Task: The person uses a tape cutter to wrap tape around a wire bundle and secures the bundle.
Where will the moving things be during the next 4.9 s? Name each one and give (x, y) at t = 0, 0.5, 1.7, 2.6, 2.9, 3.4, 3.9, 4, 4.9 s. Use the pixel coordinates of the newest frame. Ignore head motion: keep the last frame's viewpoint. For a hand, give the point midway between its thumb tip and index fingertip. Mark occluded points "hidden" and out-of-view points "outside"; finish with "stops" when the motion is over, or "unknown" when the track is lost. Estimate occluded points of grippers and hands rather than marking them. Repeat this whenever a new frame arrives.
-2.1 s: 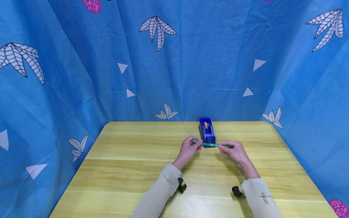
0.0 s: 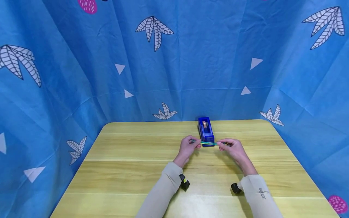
left hand: (201, 140) (201, 139) (201, 139) (204, 140) (207, 139) stops
right hand: (218, 141) (219, 140) (220, 139) (217, 141) (217, 141) (217, 142) (219, 138) (220, 136) (209, 139)

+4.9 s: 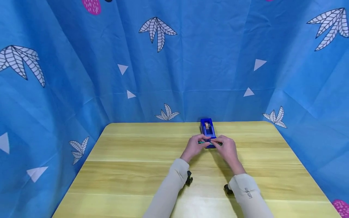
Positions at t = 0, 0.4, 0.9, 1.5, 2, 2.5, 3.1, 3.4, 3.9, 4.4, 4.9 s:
green wire bundle: (212, 143) (212, 143) (212, 143) (211, 144) (211, 144) (210, 144) (207, 144) (206, 145) stops
left hand: (212, 140) (211, 140) (211, 140) (211, 141) (211, 140) (208, 140) (205, 142) (204, 144) stops
right hand: (212, 140) (212, 141) (212, 141) (211, 142) (211, 142) (212, 141) (210, 142) (208, 144) (205, 145) stops

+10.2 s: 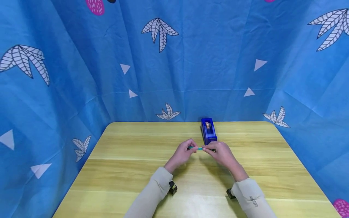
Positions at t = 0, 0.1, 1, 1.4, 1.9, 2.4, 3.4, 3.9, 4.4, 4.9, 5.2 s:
left hand: (199, 147) (198, 147) (194, 147) (193, 146) (193, 146) (194, 146) (188, 148) (188, 150) stops

